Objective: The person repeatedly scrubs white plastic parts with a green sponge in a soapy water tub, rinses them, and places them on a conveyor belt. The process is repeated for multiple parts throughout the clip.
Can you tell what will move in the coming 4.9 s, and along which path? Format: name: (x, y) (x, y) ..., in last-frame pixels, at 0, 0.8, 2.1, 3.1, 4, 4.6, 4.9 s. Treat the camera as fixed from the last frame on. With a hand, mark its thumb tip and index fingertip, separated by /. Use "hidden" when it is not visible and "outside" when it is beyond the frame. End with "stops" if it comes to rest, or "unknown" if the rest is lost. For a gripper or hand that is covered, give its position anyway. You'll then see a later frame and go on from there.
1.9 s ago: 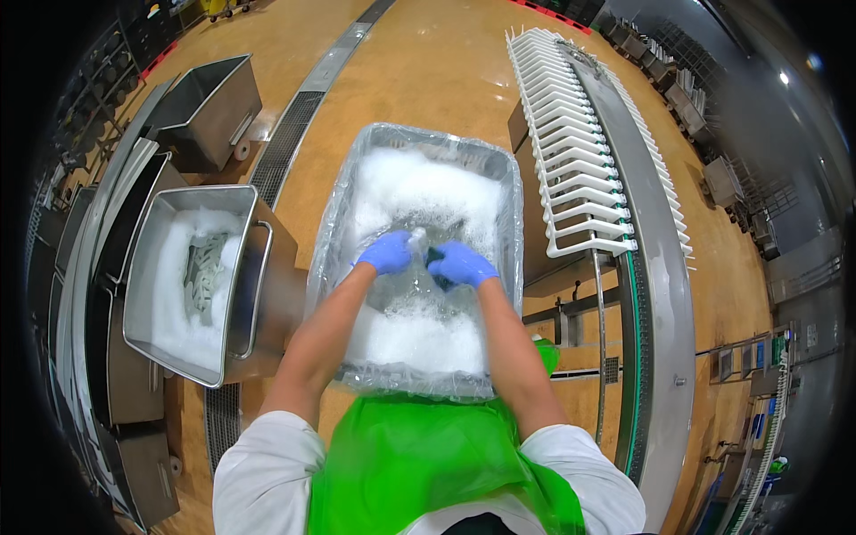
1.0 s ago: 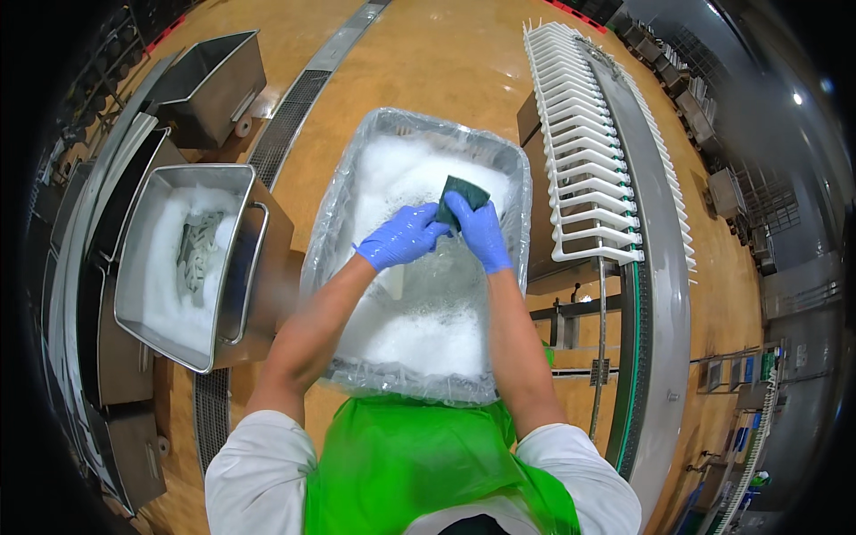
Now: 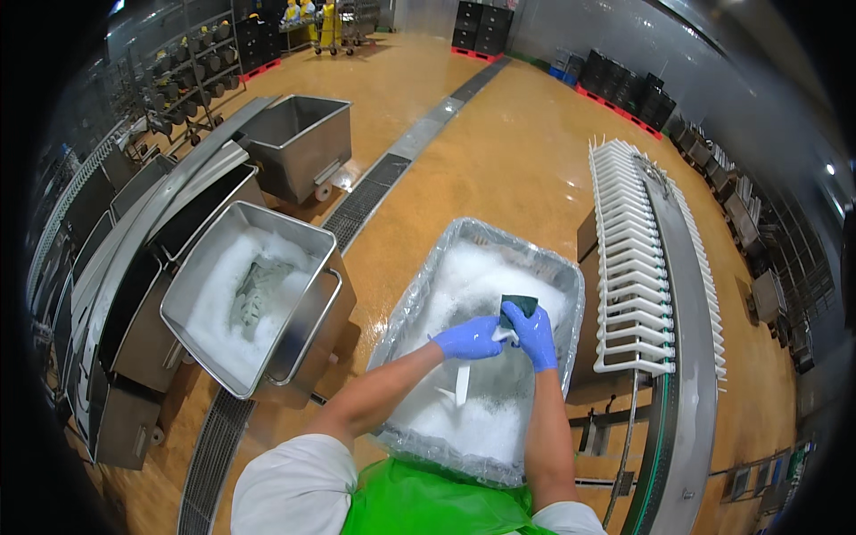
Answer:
green scouring sponge: (516, 309) (522, 304) (515, 321) (520, 343) (521, 323) (530, 316) (514, 333)
white plastic hook: (468, 358) (450, 369) (448, 362) (497, 326) (504, 330) (490, 344) (485, 327)
left hand: (499, 347)/(504, 334) (507, 340)/(514, 338) (497, 330)/(499, 314) (502, 327)/(513, 319) (503, 333)/(509, 332) (490, 352)/(494, 348) (483, 331)/(480, 323)
right hand: (509, 307)/(507, 309) (514, 304)/(511, 304) (512, 322)/(514, 307) (523, 343)/(521, 326) (520, 320)/(520, 310) (527, 317)/(533, 317) (509, 333)/(505, 330)

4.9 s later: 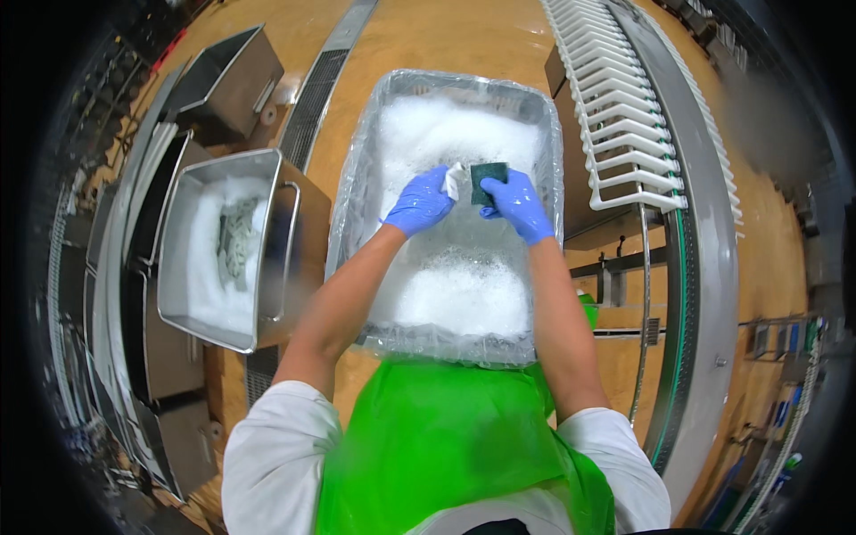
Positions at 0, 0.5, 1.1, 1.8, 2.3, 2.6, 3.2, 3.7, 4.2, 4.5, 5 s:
green scouring sponge: (487, 182) (474, 182) (464, 169) (471, 176) (453, 208) (474, 183) (451, 163) (459, 190) (465, 216) (469, 231) (459, 219)
white plastic hook: (453, 183) (442, 174) (436, 163) (410, 249) (446, 241) (469, 212) (478, 186) (414, 182) (405, 209) (405, 196) (424, 199)
left hand: (452, 188)/(447, 181) (448, 191)/(448, 168) (447, 182)/(440, 162) (461, 200)/(465, 211) (433, 206)/(429, 218) (447, 184)/(451, 194) (437, 148)/(459, 144) (396, 144)/(409, 160) (391, 129)/(410, 173) (387, 122)/(407, 162) (392, 125)/(420, 157)
right hand: (481, 183)/(477, 181) (469, 166)/(455, 171) (459, 159)/(454, 170) (466, 158)/(456, 169) (457, 208)/(458, 205) (472, 175)/(469, 170) (445, 176)/(455, 141) (450, 188)/(449, 181) (436, 274)/(443, 261) (462, 237)/(463, 231) (439, 222)/(438, 215)

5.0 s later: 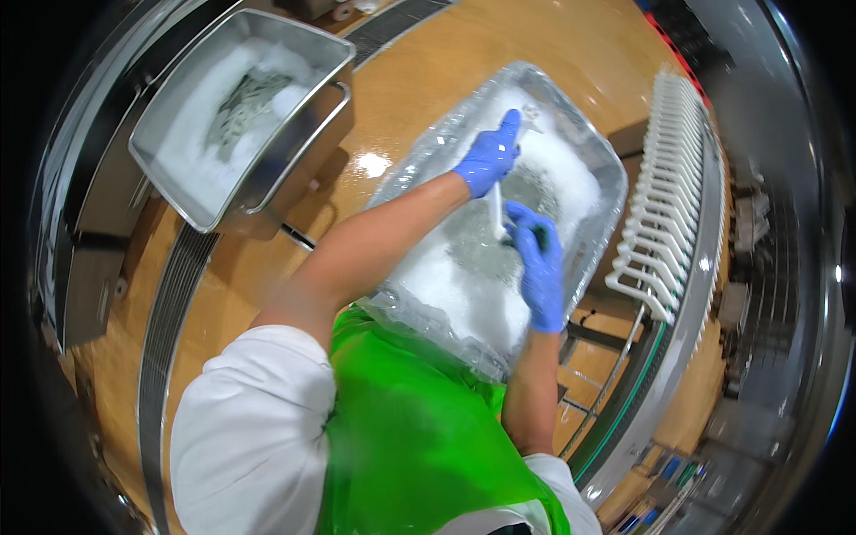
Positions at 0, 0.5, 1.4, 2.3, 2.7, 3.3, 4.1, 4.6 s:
green scouring sponge: (532, 237) (507, 241) (509, 209) (500, 229) (502, 236) (530, 230) (534, 216) (584, 218)
white plastic hook: (498, 194) (503, 195) (519, 147) (485, 172) (493, 172) hidden hidden hidden
left hand: (518, 114)/(518, 156) (514, 111)/(518, 153) (529, 124)/(520, 115) (489, 93)/(499, 125) (490, 89)/(504, 131) (366, 28)/outside (471, 221)/(482, 201) (462, 289)/(472, 271)
right hand: (514, 228)/(513, 220) (491, 217)/(506, 214) (498, 199)/(500, 210) (501, 206)/(494, 210) (507, 206)/(492, 213) (533, 222)/(534, 223) (535, 229)/(530, 222) (585, 231)/(588, 230)

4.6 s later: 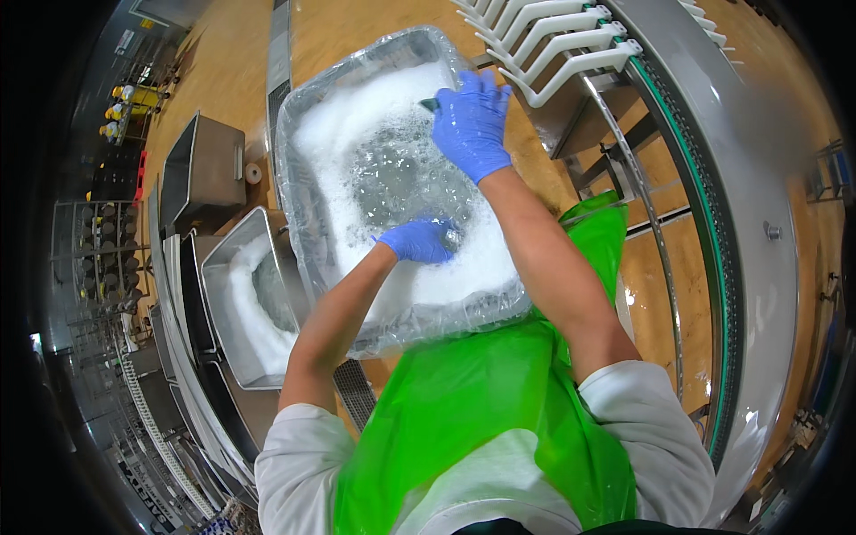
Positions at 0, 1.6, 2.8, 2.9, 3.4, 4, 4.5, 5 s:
green scouring sponge: (431, 106) (391, 159) (385, 152) (381, 152) (394, 151) (420, 159) (442, 166) (418, 140)
white plastic hook: hidden (376, 160) (374, 171) (371, 169) (375, 165) (355, 197) (362, 191) (368, 186)
left hand: (448, 256)/(451, 230) (391, 174)/(390, 179) (379, 175)/(388, 190) (377, 175)/(387, 190) (384, 177)/(394, 186) (389, 174)/(398, 184) (430, 183)/(429, 190) (383, 138)/(385, 134)
right hand: (446, 110)/(450, 105) (389, 149)/(395, 146) (368, 145)/(373, 137) (364, 146)/(369, 137) (376, 137)/(380, 142) (386, 138)/(395, 157) (422, 166)/(430, 163) (405, 147)/(406, 141)

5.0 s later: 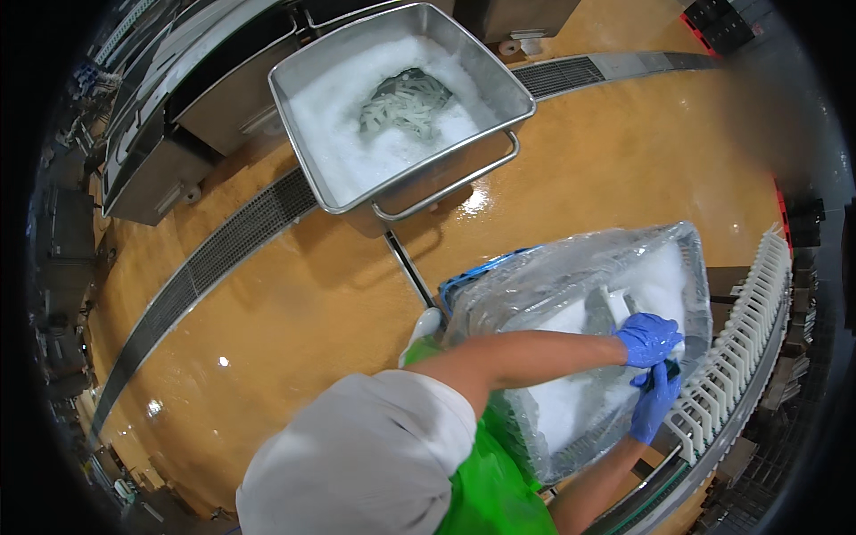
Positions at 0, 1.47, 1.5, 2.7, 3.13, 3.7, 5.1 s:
green scouring sponge: (665, 372) (623, 322) (627, 316) (666, 357) (679, 342) (697, 355) (675, 349)
white plastic hook: (621, 310) (575, 304) (573, 299) (611, 331) (615, 340) (680, 342) (660, 354)
left hand: (672, 348)/(668, 339) (605, 303)/(591, 300) (609, 303)/(592, 302) (655, 325)/(636, 333) (662, 324)/(643, 341) (650, 385)/(655, 353) (646, 353)/(635, 377)
right hand: (661, 362)/(660, 354) (633, 311)/(622, 303) (636, 313)/(624, 303) (674, 355)/(669, 342) (684, 339)/(669, 324) (701, 348)/(701, 340) (681, 345)/(675, 334)

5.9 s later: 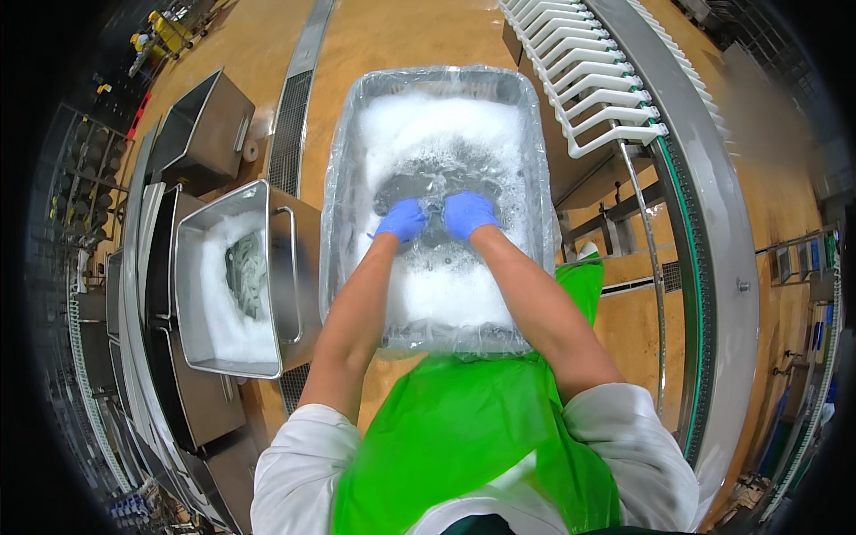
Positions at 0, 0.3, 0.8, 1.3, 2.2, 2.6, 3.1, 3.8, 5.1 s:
green scouring sponge: (443, 150) (442, 152) (464, 142) (434, 151) (450, 147) (455, 156) (449, 165) (444, 175) (468, 167)
white plastic hook: (429, 189) (423, 198) (419, 162) (415, 175) (436, 181) (445, 184) (437, 186) hidden (459, 203)
left hand: (434, 203)/(423, 192) (387, 139)/(430, 171) (424, 164)/(434, 154) (434, 180)/(441, 180) (460, 183)/(455, 175) (461, 183)/(446, 187) (463, 210)/(468, 189) (462, 188)/(464, 192) (463, 194)/(470, 154)
right hand: (455, 212)/(455, 209) (436, 156)/(439, 157) (458, 138)/(447, 140) (426, 159)/(425, 161) (433, 145)/(436, 138) (443, 149)/(449, 150) (441, 166)/(447, 161) (437, 165)/(449, 164) (456, 161)/(456, 158)

